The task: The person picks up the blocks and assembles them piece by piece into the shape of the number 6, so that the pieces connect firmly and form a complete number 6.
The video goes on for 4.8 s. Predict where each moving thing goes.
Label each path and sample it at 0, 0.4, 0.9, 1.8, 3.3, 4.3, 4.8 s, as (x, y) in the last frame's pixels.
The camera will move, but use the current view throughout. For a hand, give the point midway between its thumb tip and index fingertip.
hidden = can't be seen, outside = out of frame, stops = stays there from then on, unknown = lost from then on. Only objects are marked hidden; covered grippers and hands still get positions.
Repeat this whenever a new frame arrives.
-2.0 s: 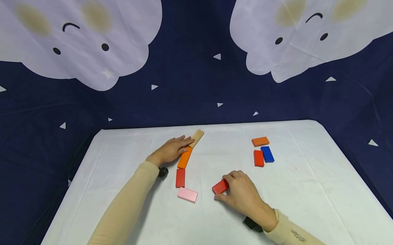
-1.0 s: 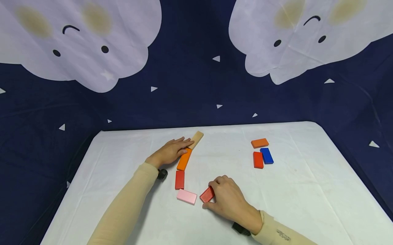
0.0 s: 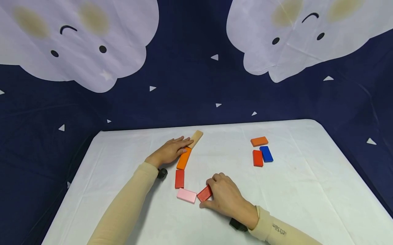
right hand: (204, 196) (206, 193) (222, 177) (250, 160) (256, 158) (253, 157) (252, 158)

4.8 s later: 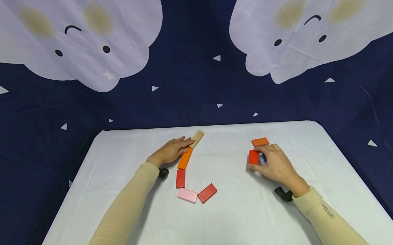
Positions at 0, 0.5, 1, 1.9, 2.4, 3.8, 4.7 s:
bright red block: (254, 158) (250, 160) (243, 164) (233, 172) (229, 175) (223, 179) (222, 180)
right hand: (253, 159) (250, 161) (242, 166) (231, 173) (227, 178) (224, 182) (225, 179)

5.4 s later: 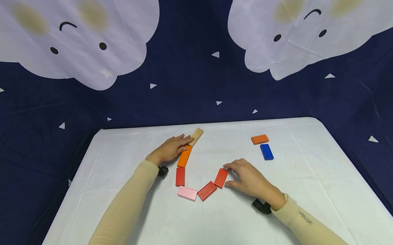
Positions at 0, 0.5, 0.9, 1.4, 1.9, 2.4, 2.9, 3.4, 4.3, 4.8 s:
blue block: (266, 152) (266, 152) (266, 152) (266, 152) (266, 152) (266, 152) (266, 151) (266, 151) (253, 153) (242, 154)
right hand: (226, 176) (224, 177) (226, 178) (238, 167) (257, 156) (268, 152) (267, 152) (267, 151) (252, 154) (240, 156)

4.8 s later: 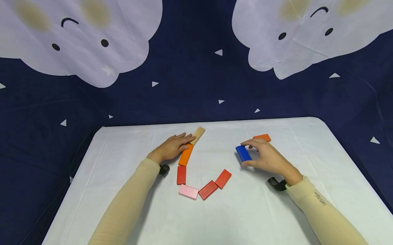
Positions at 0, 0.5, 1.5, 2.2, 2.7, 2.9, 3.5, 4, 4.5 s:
blue block: (244, 154) (233, 155) (224, 159) stops
right hand: (242, 155) (231, 157) (223, 160) (222, 161) (221, 162) (222, 162) (225, 158) (240, 148) (258, 138)

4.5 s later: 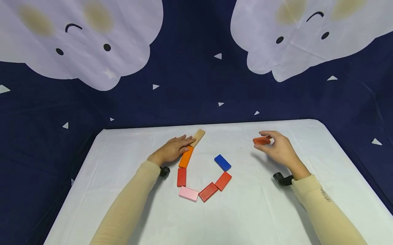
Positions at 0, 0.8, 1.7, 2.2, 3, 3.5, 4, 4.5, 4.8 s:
dark orange block: (262, 141) (261, 140) (261, 140) (259, 138) (239, 141) (227, 148) (215, 153) (205, 159) (200, 161)
right hand: (258, 139) (264, 139) (262, 140) (260, 138) (240, 142) (228, 148) (215, 154) (205, 161) (200, 163)

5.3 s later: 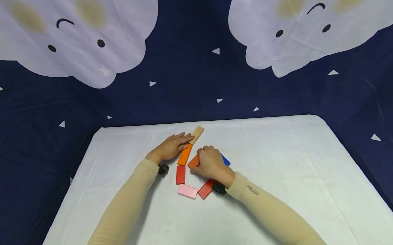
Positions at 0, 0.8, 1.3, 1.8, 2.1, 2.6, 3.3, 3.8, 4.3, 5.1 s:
blue block: (225, 161) (225, 161) (225, 161) (221, 159) (220, 158) (218, 158) (210, 159) stops
right hand: (195, 165) (198, 158) (218, 148) (222, 158) (222, 158) (217, 159) (211, 159) (221, 173) (222, 180) unknown

